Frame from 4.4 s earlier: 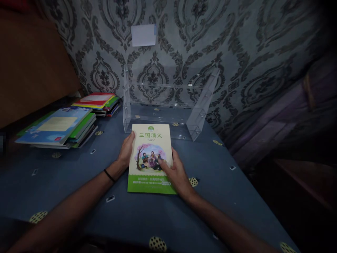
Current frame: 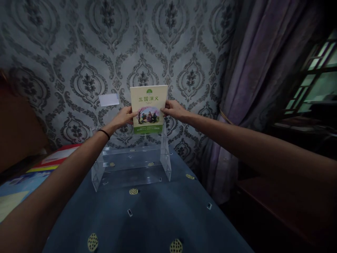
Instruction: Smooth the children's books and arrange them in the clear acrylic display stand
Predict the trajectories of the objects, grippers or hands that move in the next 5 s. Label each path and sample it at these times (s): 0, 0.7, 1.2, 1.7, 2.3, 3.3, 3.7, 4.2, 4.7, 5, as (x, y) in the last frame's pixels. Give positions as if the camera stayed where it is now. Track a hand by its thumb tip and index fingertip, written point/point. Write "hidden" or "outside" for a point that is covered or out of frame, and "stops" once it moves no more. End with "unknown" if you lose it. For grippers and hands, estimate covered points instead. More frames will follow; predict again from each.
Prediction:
blue fairy-tale book: (16, 193) (16, 193) (16, 193) (16, 193) (16, 193) (16, 193) (16, 193) (16, 193) (16, 193) outside
left hand: (142, 113)/(140, 112) (140, 120)/(139, 119) unknown
right hand: (159, 111)/(156, 106) (160, 112)/(158, 111) (160, 115)/(158, 115) (158, 114)/(157, 114) (161, 112)/(160, 117) (161, 112)/(162, 118) (162, 112)/(162, 118) (162, 132)/(157, 127) (132, 215)/(117, 211) (128, 218)/(115, 213)

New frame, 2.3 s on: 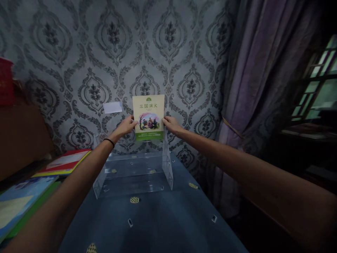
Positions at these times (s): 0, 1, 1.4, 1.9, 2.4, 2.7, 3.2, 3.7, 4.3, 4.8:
blue fairy-tale book: (18, 203) (18, 203) (18, 203) (18, 203) (18, 203) outside outside outside outside outside
right hand: (162, 120)/(161, 124) (162, 119)/(163, 125) (163, 119)/(163, 125) (162, 139)/(158, 134) (132, 225)/(117, 219) (128, 228)/(115, 222) (127, 227)/(119, 224) (126, 234)/(119, 229) outside/(113, 234) (123, 236)/(129, 228)

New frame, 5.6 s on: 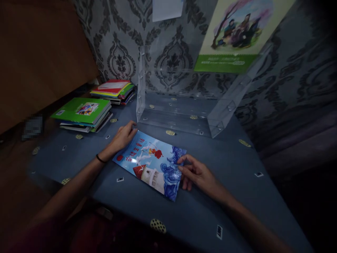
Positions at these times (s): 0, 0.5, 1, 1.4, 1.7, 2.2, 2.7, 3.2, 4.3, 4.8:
blue fairy-tale book: (151, 162) (148, 161) (152, 156) (162, 147) (157, 152) (149, 161) (155, 172) (158, 167) (163, 165) (163, 165)
left hand: (136, 129)/(137, 127) (165, 174)/(169, 161) (139, 145)/(147, 136) (134, 140)/(138, 132) (136, 139)/(140, 131) (147, 170)/(152, 159) (156, 148)/(158, 146) (149, 132)/(154, 133) (152, 135)/(156, 135) (157, 144)/(160, 137)
right hand: (176, 165)/(177, 165) (171, 164)/(162, 156) (143, 165)/(141, 159) (130, 150)/(130, 147) (135, 144)/(133, 140) (161, 147)/(155, 139) (170, 177)/(163, 161) (151, 173)/(145, 159) (174, 147)/(170, 138) (174, 147)/(170, 138)

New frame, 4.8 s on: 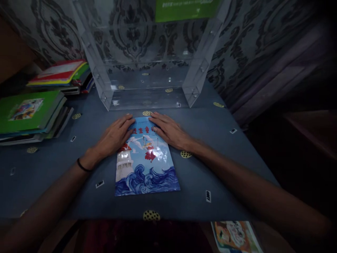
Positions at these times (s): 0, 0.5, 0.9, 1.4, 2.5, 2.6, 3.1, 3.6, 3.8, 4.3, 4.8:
left hand: (133, 130)/(136, 122) (159, 171)/(165, 155) (177, 206)/(189, 185) (179, 207)/(188, 186) (120, 158)/(129, 143) (118, 156)/(127, 144) (126, 125)/(129, 125) (133, 127)/(133, 122) (144, 132)/(148, 124) (159, 146)/(160, 142) (166, 170)/(176, 158)
right hand: (153, 128)/(147, 119) (155, 125)/(147, 119) (154, 126)/(146, 120) (134, 153)/(124, 148) (136, 126)/(128, 122) (135, 127)/(128, 123) (121, 193)/(111, 185) (126, 199)/(116, 199) (126, 198)/(115, 199) (137, 144)/(126, 139) (149, 125)/(144, 121)

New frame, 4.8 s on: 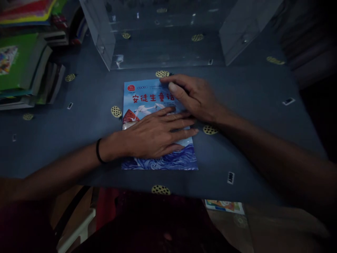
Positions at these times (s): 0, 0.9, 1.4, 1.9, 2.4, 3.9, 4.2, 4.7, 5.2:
blue fairy-tale book: (156, 122) (156, 122) (156, 122) (156, 122) (156, 122) (155, 134) (154, 132) (144, 119) (143, 114)
left hand: (183, 147)/(197, 134) (188, 166)/(199, 149) (165, 110)/(168, 94) (146, 103)/(141, 87) (145, 103)/(140, 87) (136, 175)/(135, 148) (117, 159)/(110, 131) (105, 113)/(108, 104) (187, 116)/(178, 103)
right hand: (167, 85)/(157, 82) (175, 78)/(160, 78) (185, 64)/(167, 67) (160, 99)/(155, 85) (171, 104)/(169, 86) (194, 169)/(196, 154) (192, 172)/(185, 151) (176, 200)/(154, 185) (215, 76)/(203, 66)

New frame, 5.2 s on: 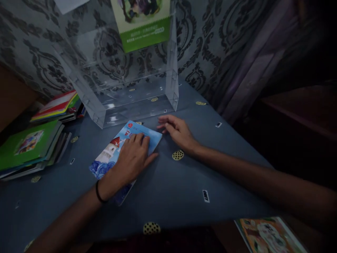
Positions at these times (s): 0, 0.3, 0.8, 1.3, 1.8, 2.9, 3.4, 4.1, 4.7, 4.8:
left hand: (156, 151)/(149, 143) (155, 143)/(150, 140) (153, 136)/(152, 139) (155, 139)/(153, 138) (156, 145)/(153, 138) (119, 202)/(122, 184) (115, 197)/(117, 199) (106, 205)/(116, 203) (99, 169)/(99, 157) (96, 165)/(96, 156)
right hand: (164, 124)/(156, 120) (166, 128)/(156, 123) (167, 128)/(157, 124) (169, 126)/(160, 121) (169, 132)/(156, 129) (168, 139)/(155, 137) (145, 178)/(130, 181) (124, 210)/(106, 217) (130, 210)/(110, 218) (131, 209)/(109, 219)

